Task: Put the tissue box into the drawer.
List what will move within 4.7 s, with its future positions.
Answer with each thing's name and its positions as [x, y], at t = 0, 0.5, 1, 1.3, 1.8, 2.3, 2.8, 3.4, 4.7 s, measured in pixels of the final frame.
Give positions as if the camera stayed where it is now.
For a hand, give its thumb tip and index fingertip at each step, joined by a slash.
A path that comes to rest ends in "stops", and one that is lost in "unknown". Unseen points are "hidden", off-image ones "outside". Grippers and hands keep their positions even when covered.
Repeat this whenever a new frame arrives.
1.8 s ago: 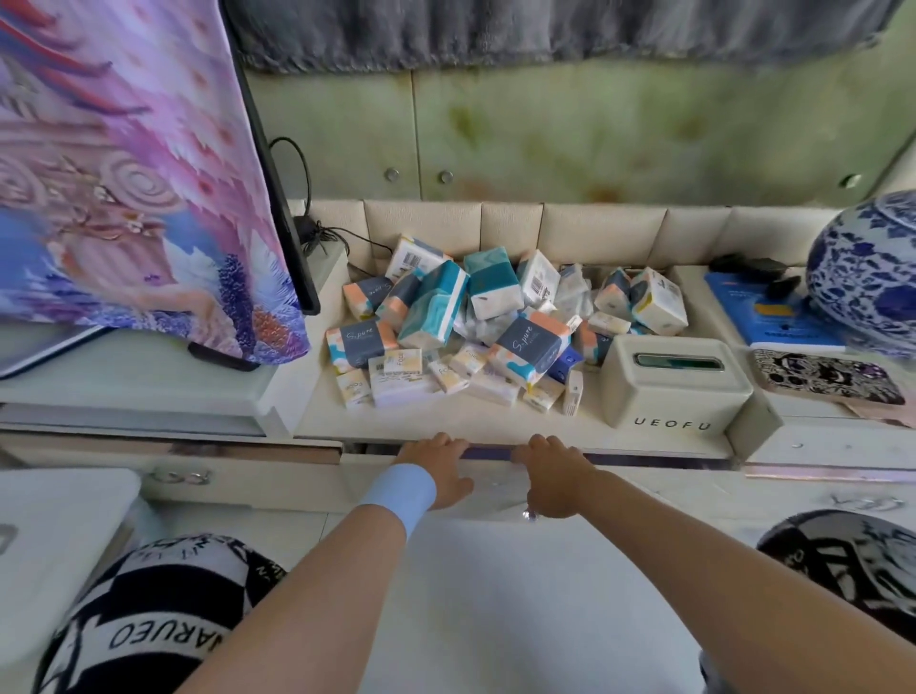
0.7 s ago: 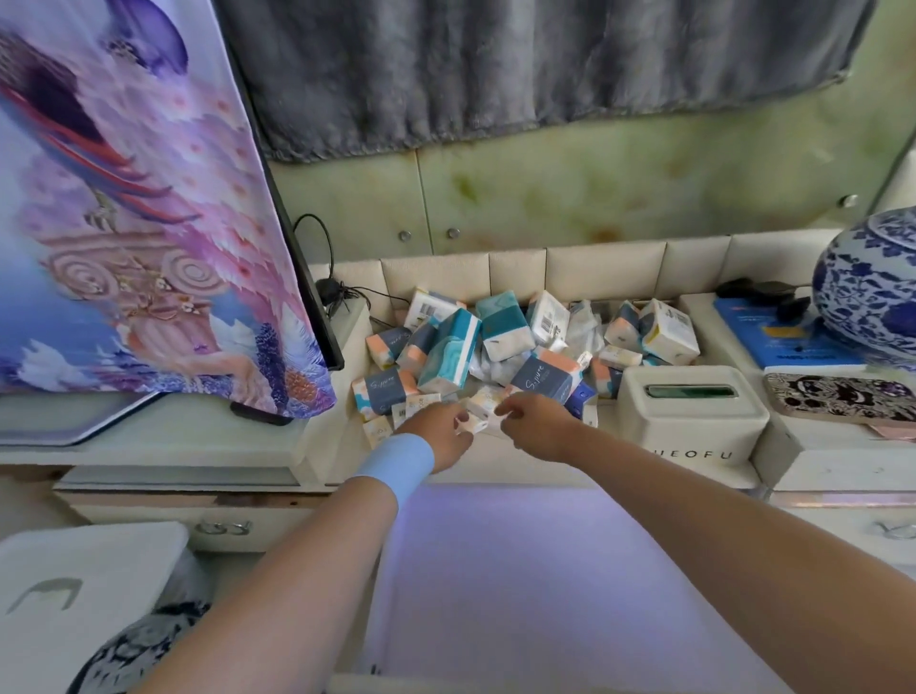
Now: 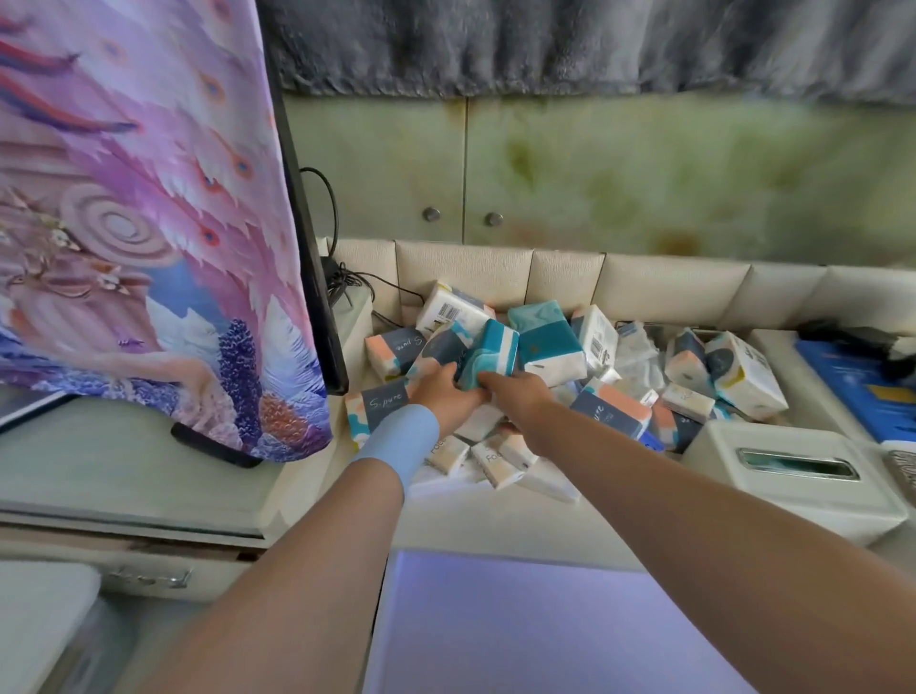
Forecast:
teal tissue pack with white stripe: [490, 356] [529, 462] [476, 643] [438, 627] [445, 619] [413, 636] [422, 620] stops
teal tissue pack: [548, 342] [548, 342] [548, 342] [548, 342] [548, 342] [548, 342] [548, 342] [533, 325] [491, 647]
left hand: [493, 388]/[466, 372] [480, 452]/[495, 436] [455, 637]/[464, 603] [423, 657]/[441, 598] [433, 642]/[427, 580] [423, 621]/[428, 610] [491, 414]/[494, 398] [531, 336]/[519, 328] [422, 652]/[427, 627]
right hand: [481, 375]/[493, 380] [503, 484]/[524, 454] [464, 670]/[492, 628] [463, 665]/[475, 615] [450, 622]/[454, 628] [468, 603]/[454, 588] [546, 387]/[563, 357] [536, 342]/[560, 325] [479, 658]/[495, 615]

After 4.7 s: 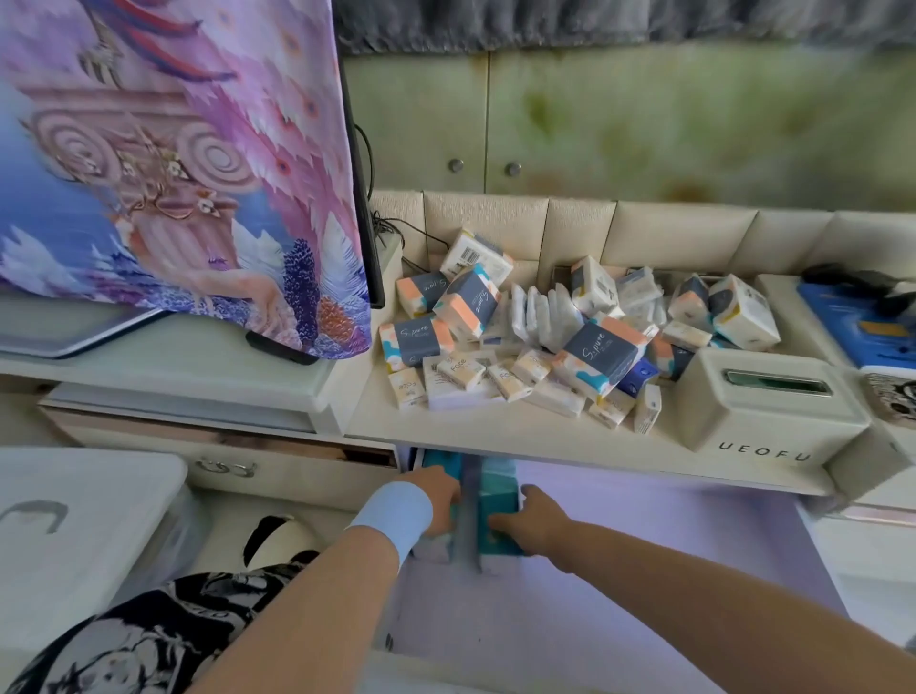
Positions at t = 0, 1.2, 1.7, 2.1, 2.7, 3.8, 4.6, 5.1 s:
teal tissue pack: [498, 515] [476, 521] stops
navy and peach tissue pack: [600, 356] [598, 352] [591, 295] [537, 312] [580, 365] [561, 471] [561, 471] [544, 472]
navy and peach tissue pack: [468, 302] [468, 302] [475, 285] [473, 304] [480, 352] [546, 517] [533, 511] [539, 512]
left hand: [443, 516]/[447, 504] [585, 384]/[585, 337] [495, 295]/[495, 285] [469, 301]/[459, 291] [470, 343]/[478, 315] [538, 517]/[536, 491] [497, 501]/[517, 487] [503, 472]/[509, 466]
right hand: [488, 523]/[503, 498] [609, 374]/[606, 328] [604, 320]/[609, 283] [552, 325]/[547, 297] [592, 358]/[604, 357] [582, 531]/[595, 523] [577, 533]/[570, 479] [578, 497]/[583, 489]

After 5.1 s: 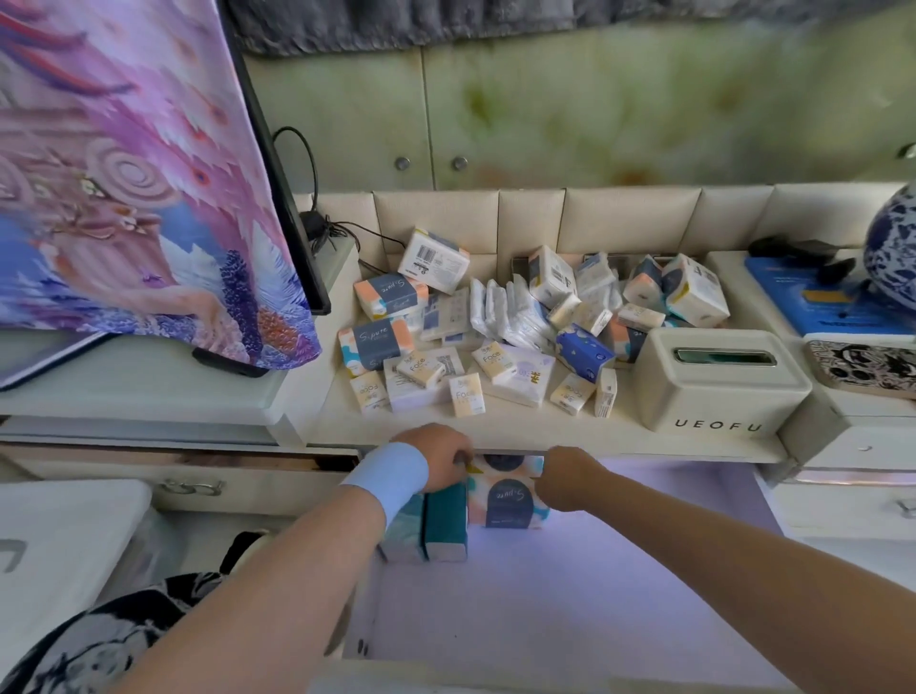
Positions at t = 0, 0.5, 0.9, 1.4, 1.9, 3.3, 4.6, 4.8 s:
navy and peach tissue pack: [375, 343] [375, 343] [387, 334] [400, 324] [453, 355] [516, 501] [581, 480] [583, 488]
navy and peach tissue pack with barcode: [434, 260] [434, 260] [425, 253] [434, 262] [487, 294] [505, 535] stops
left hand: [464, 467]/[471, 460] [373, 354]/[381, 333] [394, 353]/[375, 312] [407, 342]/[386, 305] [448, 366]/[449, 329] [510, 512]/[518, 469] [540, 503]/[545, 469] [534, 441]/[539, 416]
right hand: [540, 485]/[546, 476] [438, 344]/[430, 330] [421, 290]/[415, 251] [434, 272]/[439, 250] [491, 309]/[503, 279] [561, 493]/[551, 487] [626, 502]/[625, 501] [621, 483]/[627, 491]

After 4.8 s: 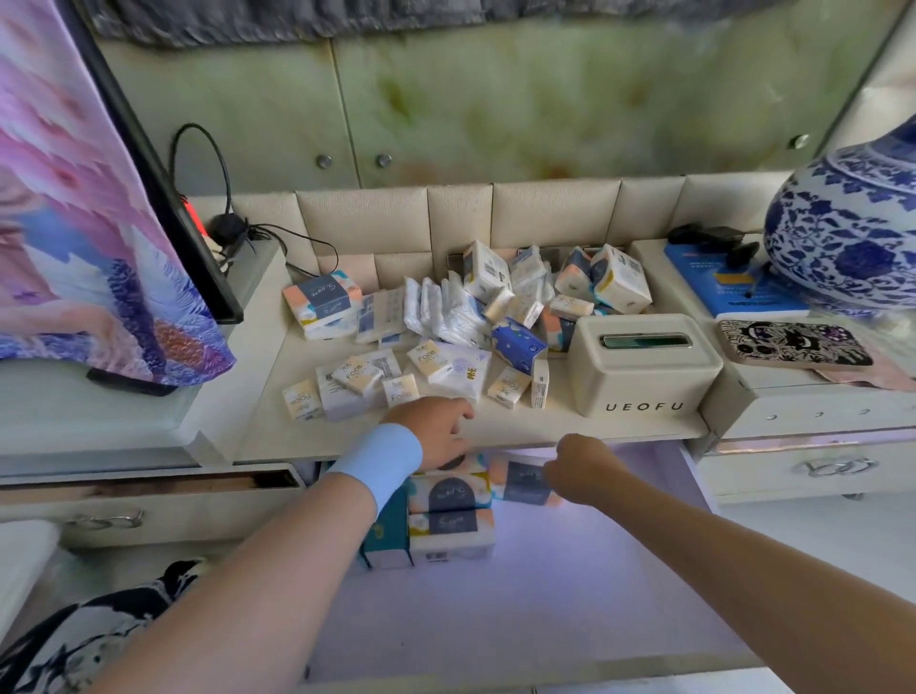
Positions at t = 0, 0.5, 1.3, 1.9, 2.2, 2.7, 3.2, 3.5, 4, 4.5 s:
navy and peach tissue pack: [323, 302] [323, 302] [324, 295] [341, 302] [345, 304] [417, 299] [477, 439] [481, 468] [538, 490] [537, 526]
navy and peach tissue pack: [487, 269] [487, 269] [478, 263] [467, 263] [465, 278] [486, 356] [521, 512] [525, 509] [526, 500] [526, 492]
left hand: [467, 438]/[472, 412] [473, 474]/[479, 446] [355, 313]/[326, 280] [355, 325]/[315, 304] [364, 321]/[324, 308] [407, 308]/[384, 300] [465, 447]/[447, 422] [468, 478]/[453, 449] [536, 494]/[522, 489] [512, 554]/[525, 495]
right hand: [556, 471]/[562, 478] [533, 494]/[523, 480] [459, 276]/[482, 260] [468, 273]/[477, 257] [468, 297]/[476, 260] [496, 359]/[499, 339] [549, 523]/[533, 487] [560, 514]/[574, 479] [579, 538]/[553, 462] [565, 542]/[576, 501]

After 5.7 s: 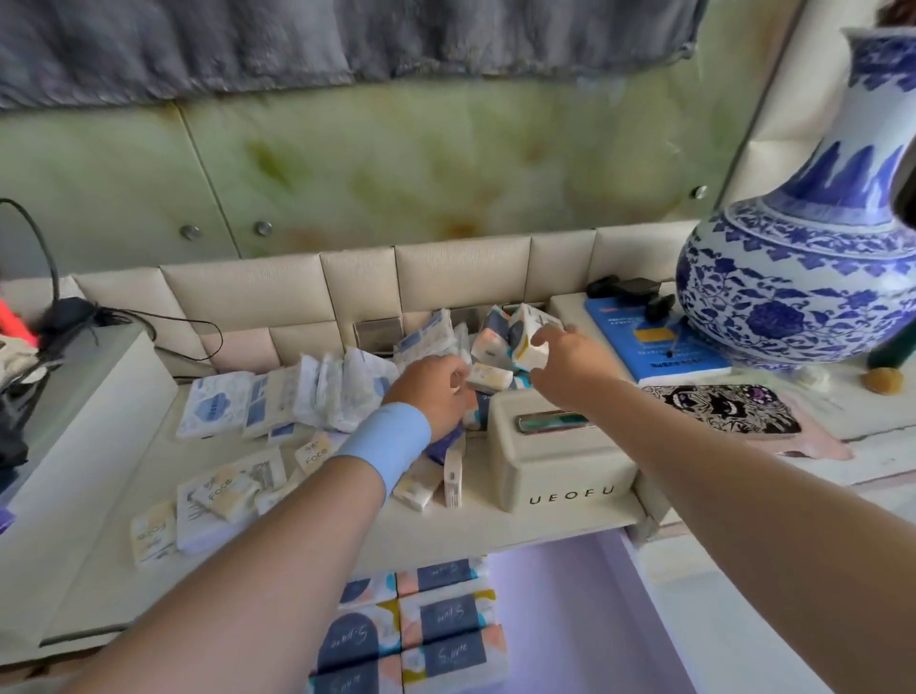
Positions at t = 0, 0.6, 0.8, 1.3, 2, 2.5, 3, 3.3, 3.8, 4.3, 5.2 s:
navy and peach tissue pack: [494, 338] [507, 329] [507, 331] [435, 342] [395, 587] [426, 636] [475, 625] [522, 615] [578, 643] [543, 602] [548, 592]
navy and peach tissue pack: [535, 336] [533, 320] [551, 312] [476, 313] [539, 588] [536, 577] [544, 559] [540, 557] [533, 554] stops
left hand: [464, 385]/[469, 374] [505, 328]/[486, 326] [503, 336]/[478, 337] [426, 342]/[431, 345] [376, 609]/[388, 535] [403, 659]/[435, 595] [462, 651]/[479, 580] [519, 651]/[523, 576] [466, 680]/[481, 606] [458, 661]/[483, 604] [418, 490]/[432, 461]
right hand: [537, 372]/[535, 337] [542, 346]/[546, 316] [564, 325]/[567, 292] [509, 302]/[505, 287] [545, 623]/[516, 545] [584, 600]/[586, 558] [575, 585]/[562, 563] [560, 617]/[543, 565] [615, 650]/[600, 607] [562, 622]/[587, 624] [492, 429]/[491, 436]

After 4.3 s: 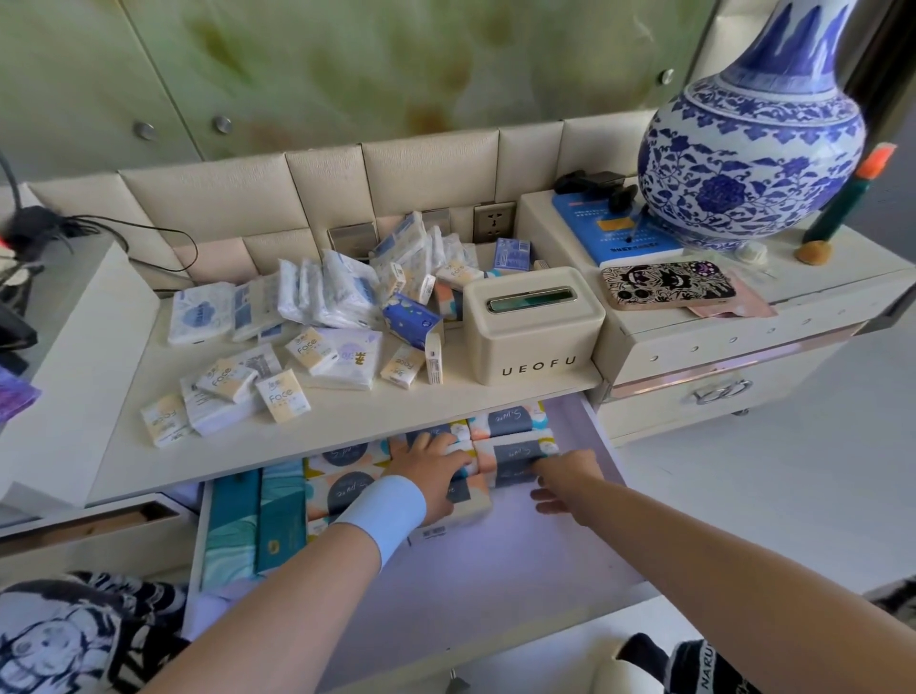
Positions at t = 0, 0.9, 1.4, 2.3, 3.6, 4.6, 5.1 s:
navy and peach tissue pack: [448, 301] [448, 301] [452, 301] [439, 291] [305, 331] [542, 485] [533, 482]
left hand: [446, 499]/[465, 460] [401, 360]/[413, 338] [426, 295]/[433, 260] [417, 293]/[405, 247] [275, 325]/[246, 302] [523, 497]/[528, 476] [518, 492]/[544, 447]
right hand: [532, 467]/[552, 469] [465, 303]/[465, 312] [449, 304]/[452, 253] [444, 307]/[442, 261] [367, 369]/[371, 368] [618, 475]/[591, 443] [597, 481]/[585, 460]

